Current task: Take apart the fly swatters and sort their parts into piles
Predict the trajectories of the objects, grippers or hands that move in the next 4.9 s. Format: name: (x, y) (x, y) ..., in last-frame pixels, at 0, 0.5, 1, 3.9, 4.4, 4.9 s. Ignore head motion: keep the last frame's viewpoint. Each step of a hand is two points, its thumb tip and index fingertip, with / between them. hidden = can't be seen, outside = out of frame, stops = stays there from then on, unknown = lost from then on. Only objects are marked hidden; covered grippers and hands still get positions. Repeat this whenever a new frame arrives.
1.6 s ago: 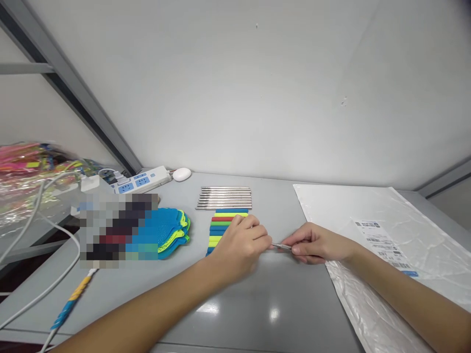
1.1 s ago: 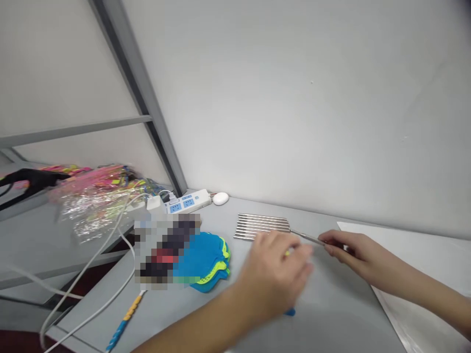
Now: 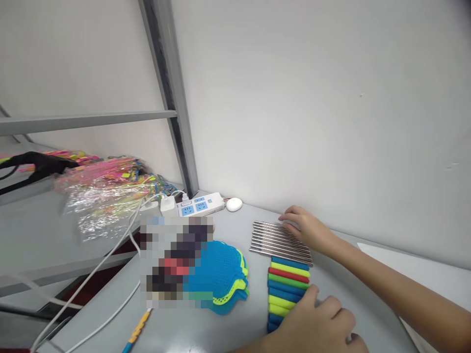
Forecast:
telescopic metal rod: (281, 225) (281, 224) (281, 224) (281, 224) (277, 229) (306, 247)
left hand: (356, 347)/(347, 341) outside outside outside unknown
right hand: (286, 223)/(280, 223) (376, 287)/(367, 257) (361, 265)/(358, 243) (321, 246)/(315, 244) (257, 220)/(257, 221) (276, 206)/(274, 208)

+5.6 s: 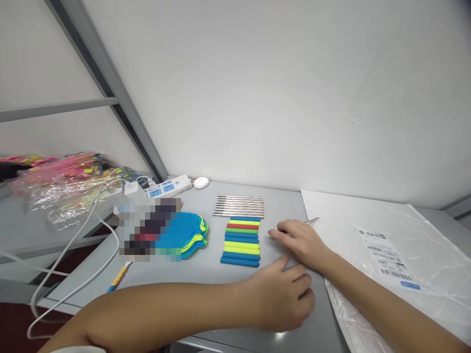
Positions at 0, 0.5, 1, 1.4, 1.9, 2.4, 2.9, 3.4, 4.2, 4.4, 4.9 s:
telescopic metal rod: (300, 226) (288, 221) (309, 226) (311, 235) (310, 211) (314, 215) (331, 218) (339, 212) (316, 218) (299, 218) (264, 234)
blue handle grip: (240, 262) (244, 263) (243, 261) (245, 280) (303, 261) (285, 248) (286, 251) (299, 239) (299, 236) (296, 237) (289, 240)
left hand: (308, 311)/(306, 295) (228, 276)/(234, 271) (222, 277)/(231, 261) (225, 280)/(233, 275) (310, 264)/(309, 256) (296, 246)/(296, 245) (299, 253)/(292, 240) (308, 238)/(308, 223) (293, 259)/(295, 239) (288, 255)/(289, 238) (253, 226)/(261, 230)
right hand: (283, 238)/(272, 237) (281, 236)/(272, 238) (308, 227)/(302, 223) (308, 236)/(302, 233) (306, 213)/(297, 215) (314, 209)/(306, 218) (336, 208)/(323, 221) (329, 212)/(321, 223) (301, 225)/(299, 232) (289, 230)/(292, 237) (280, 242)/(280, 239)

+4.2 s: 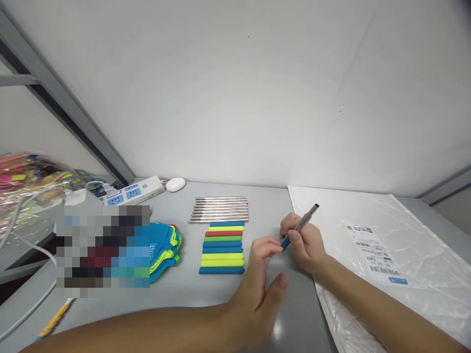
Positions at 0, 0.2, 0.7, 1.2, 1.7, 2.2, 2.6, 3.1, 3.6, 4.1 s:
telescopic metal rod: (303, 221) (285, 221) (245, 246) (230, 239) (230, 253) (228, 257) (228, 244) (215, 238) (206, 264) (208, 251)
blue handle grip: (286, 242) (282, 244) (274, 248) (266, 250) (265, 259) (261, 264) (263, 252) (253, 252) (250, 266) (249, 269)
left hand: (279, 276)/(281, 251) (272, 275)/(274, 251) (228, 243)/(240, 245) (203, 222)/(207, 247) (211, 236)/(213, 266) (210, 238)/(214, 271) (204, 226)/(209, 256) (199, 217)/(202, 247) (240, 257)/(226, 267) (237, 246)/(226, 264)
right hand: (287, 232)/(285, 239) (274, 237)/(277, 244) (264, 254)/(264, 248) (264, 256)/(262, 253) (263, 264)/(268, 266) (257, 270)/(269, 275) (261, 262)/(264, 262) (264, 265)/(275, 277) (259, 275)/(266, 273) (259, 282)/(270, 282)

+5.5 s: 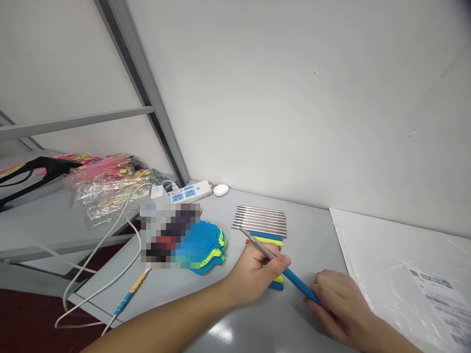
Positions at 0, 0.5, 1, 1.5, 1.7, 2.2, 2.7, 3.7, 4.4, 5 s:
telescopic metal rod: (263, 249) (261, 242) (264, 234) (268, 231) (269, 230) (268, 231) (274, 253) (272, 246) (320, 245) (333, 248)
blue handle grip: (298, 282) (299, 274) (300, 259) (298, 260) (299, 260) (300, 264) (307, 273) (305, 259) (348, 241) (357, 235)
blue mesh swatter head: (199, 242) (199, 242) (199, 242) (199, 242) (199, 242) (199, 242) (199, 242) (204, 247) (273, 247) (299, 306)
left hand: (289, 255)/(272, 275) (284, 248)/(276, 263) (282, 241)/(281, 244) (283, 240)/(285, 242) (283, 239)/(285, 243) (285, 243)/(285, 246) (295, 267)/(292, 271) (197, 275)/(206, 266) (301, 228)/(287, 232) (303, 265)/(306, 271)
right hand: (310, 297)/(321, 312) (312, 291)/(318, 298) (317, 279)/(317, 283) (313, 282)/(320, 287) (314, 283)/(320, 290) (315, 285)/(322, 293) (314, 283)/(309, 282) (318, 270)/(314, 264) (361, 231)/(362, 250) (362, 221)/(367, 239)

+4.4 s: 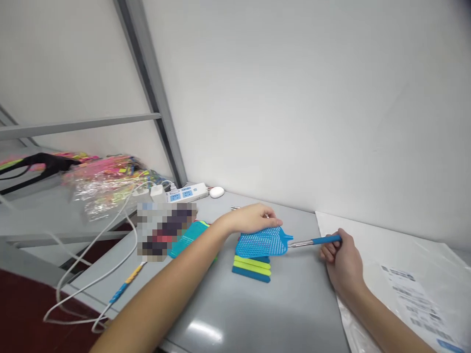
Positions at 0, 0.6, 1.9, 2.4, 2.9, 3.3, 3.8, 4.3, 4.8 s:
telescopic metal rod: (305, 243) (317, 247) (316, 253) (316, 253) (316, 251) (314, 250) (315, 250) (314, 249) (305, 235)
blue handle grip: (328, 239) (337, 235) (335, 238) (334, 238) (336, 235) (335, 233) (338, 232) (337, 232) (336, 237)
blue mesh swatter head: (263, 242) (283, 296) (278, 293) (275, 292) (275, 292) (276, 291) (275, 292) (272, 289) (260, 233)
left hand: (286, 223)/(275, 228) (288, 257)/(291, 263) (286, 257)/(291, 265) (285, 255)/(288, 264) (286, 256)/(289, 264) (286, 256)/(290, 264) (286, 256)/(288, 263) (285, 251)/(284, 251) (265, 219)/(265, 216)
right hand: (339, 230)/(339, 246) (341, 222)/(345, 239) (339, 224)/(343, 240) (338, 224)/(343, 240) (330, 224)/(334, 242) (325, 227)/(326, 245) (326, 227)/(325, 246) (326, 228)/(323, 246) (324, 231)/(321, 243)

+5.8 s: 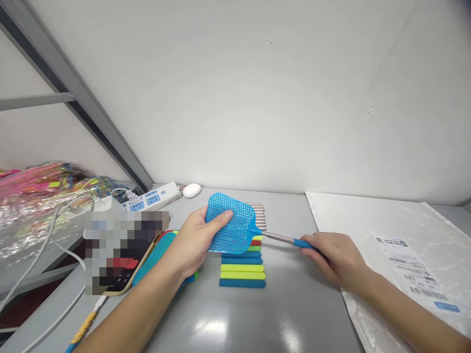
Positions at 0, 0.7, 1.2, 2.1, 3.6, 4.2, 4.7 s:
telescopic metal rod: (282, 238) (286, 236) (282, 252) (273, 248) (276, 256) (240, 227) (232, 245)
blue handle grip: (309, 246) (312, 245) (308, 261) (310, 262) hidden hidden hidden
blue mesh swatter head: (231, 225) (234, 217) (225, 227) (192, 213) (199, 217) (134, 177) (84, 203)
left hand: (234, 214)/(237, 212) (220, 203)/(233, 200) (265, 243)/(272, 239) (239, 232)/(247, 232) (271, 248)/(280, 253) (204, 201)/(215, 207) (256, 243)/(263, 262)
right hand: (306, 250)/(299, 248) (306, 246)/(301, 245) (303, 263)/(295, 256) (303, 265)/(295, 264) (297, 267)/(293, 264) (298, 258)/(308, 270) (294, 267)/(306, 276)

